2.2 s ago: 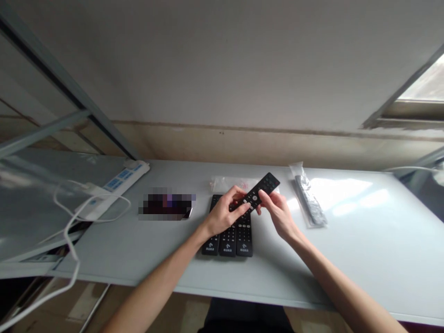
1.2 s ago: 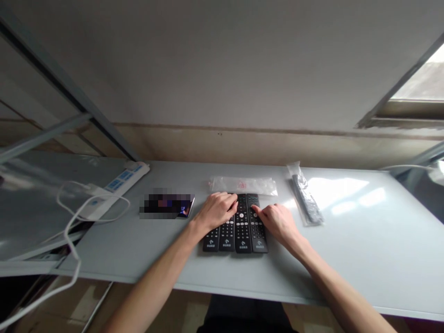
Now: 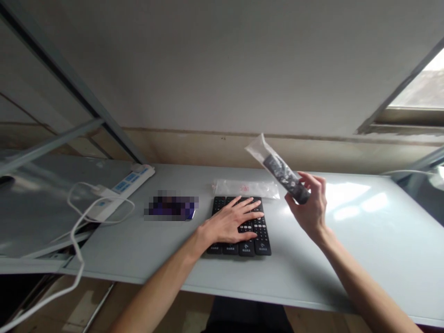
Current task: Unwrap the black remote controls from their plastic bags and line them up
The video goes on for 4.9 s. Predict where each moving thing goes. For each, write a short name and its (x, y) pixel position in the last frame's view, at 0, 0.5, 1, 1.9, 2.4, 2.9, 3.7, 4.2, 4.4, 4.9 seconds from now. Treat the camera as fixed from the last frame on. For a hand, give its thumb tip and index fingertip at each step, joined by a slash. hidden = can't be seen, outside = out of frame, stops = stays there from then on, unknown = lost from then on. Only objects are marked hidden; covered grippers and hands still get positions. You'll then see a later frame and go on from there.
black remote control: (286, 179) (270, 189) (273, 189) (251, 192) (252, 179) (253, 173) (241, 183) (221, 173) (219, 175) (218, 174)
clear plastic bag: (277, 169) (261, 184) (264, 183) (243, 191) (244, 180) (245, 177) (269, 173) (258, 187) (256, 186) (261, 189)
left hand: (257, 238)/(268, 218) (256, 239)/(267, 216) (255, 234)/(263, 215) (239, 192)/(237, 178) (227, 184)/(221, 182) (232, 188)/(228, 180) (231, 184)/(230, 190) (226, 184)/(228, 177) stops
right hand: (291, 192)/(296, 175) (279, 200)/(278, 197) (279, 200)/(280, 196) (277, 191)/(269, 194) (284, 166)/(275, 164) (277, 155)/(279, 168) (307, 148)/(305, 158) (288, 178)/(295, 175) (283, 179)/(291, 177) (287, 184)/(296, 180)

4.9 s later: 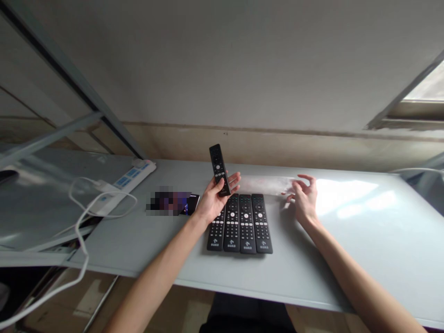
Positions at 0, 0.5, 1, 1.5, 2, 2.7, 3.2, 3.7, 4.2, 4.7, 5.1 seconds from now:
black remote control: (219, 170) (214, 171) (216, 171) (214, 171) (262, 197) (288, 214) (278, 222) (277, 224) (277, 229) stops
clear plastic bag: (264, 186) (258, 184) (251, 183) stops
left hand: (226, 178)/(228, 174) (221, 177)/(222, 173) (223, 177)/(223, 174) (222, 177)/(223, 172) (260, 214)/(254, 215) (247, 207)/(236, 218) (246, 207)/(238, 217) (245, 193)/(240, 202) (236, 190)/(240, 189) (234, 186)/(236, 177) (230, 182)/(231, 172)
right hand: (291, 181)/(300, 177) (288, 181)/(295, 176) (277, 183)/(284, 167) (263, 195)/(257, 185) (267, 196)/(267, 206) (281, 204)/(292, 215) (276, 212)/(292, 228) (275, 217)/(289, 224) (277, 198)/(285, 209) (285, 187)/(282, 183) (289, 188)/(283, 184)

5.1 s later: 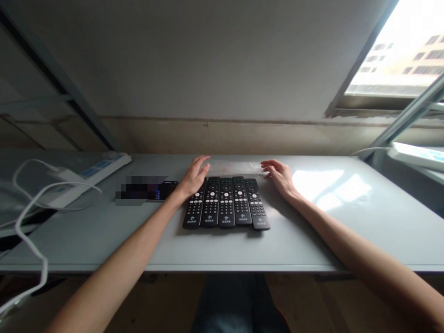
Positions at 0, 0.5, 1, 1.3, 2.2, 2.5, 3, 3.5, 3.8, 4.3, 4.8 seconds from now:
left hand: (209, 164)/(211, 158) (198, 156)/(201, 154) (203, 158)/(205, 152) (202, 160)/(206, 158) (203, 168)/(208, 172) (207, 170)/(211, 175) (201, 168)/(209, 170) (202, 168)/(209, 170) (202, 167)/(209, 166) (202, 168)/(208, 170) (201, 167)/(207, 169)
right hand: (266, 167)/(261, 166) (264, 166)/(262, 160) (263, 167)/(260, 158) (266, 165)/(267, 165) (265, 165)/(264, 171) (265, 166)/(264, 171) (265, 169)/(263, 171) (262, 171)/(261, 173) (261, 173)/(260, 172) stops

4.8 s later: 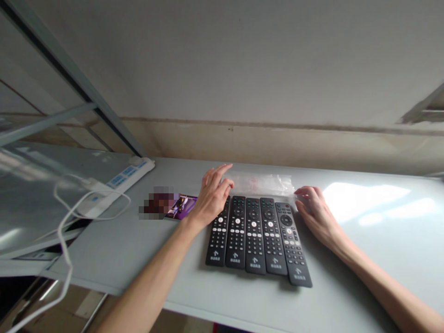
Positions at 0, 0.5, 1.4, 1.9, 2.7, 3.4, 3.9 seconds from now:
clear plastic bag: (260, 183) (260, 183) (260, 183) (260, 183) (256, 182) (267, 173) (268, 168)
left hand: (226, 187)/(233, 189) (228, 189)/(236, 183) (236, 197)/(245, 174) (234, 195)/(247, 178) (239, 196)/(248, 192) (237, 194)/(244, 195) (240, 197)/(246, 191)
right hand: (298, 201)/(296, 195) (297, 201)/(295, 195) (296, 202)/(295, 196) (296, 201)/(294, 195) (287, 201)/(277, 190) (303, 195)/(295, 176) (317, 197)/(302, 177)

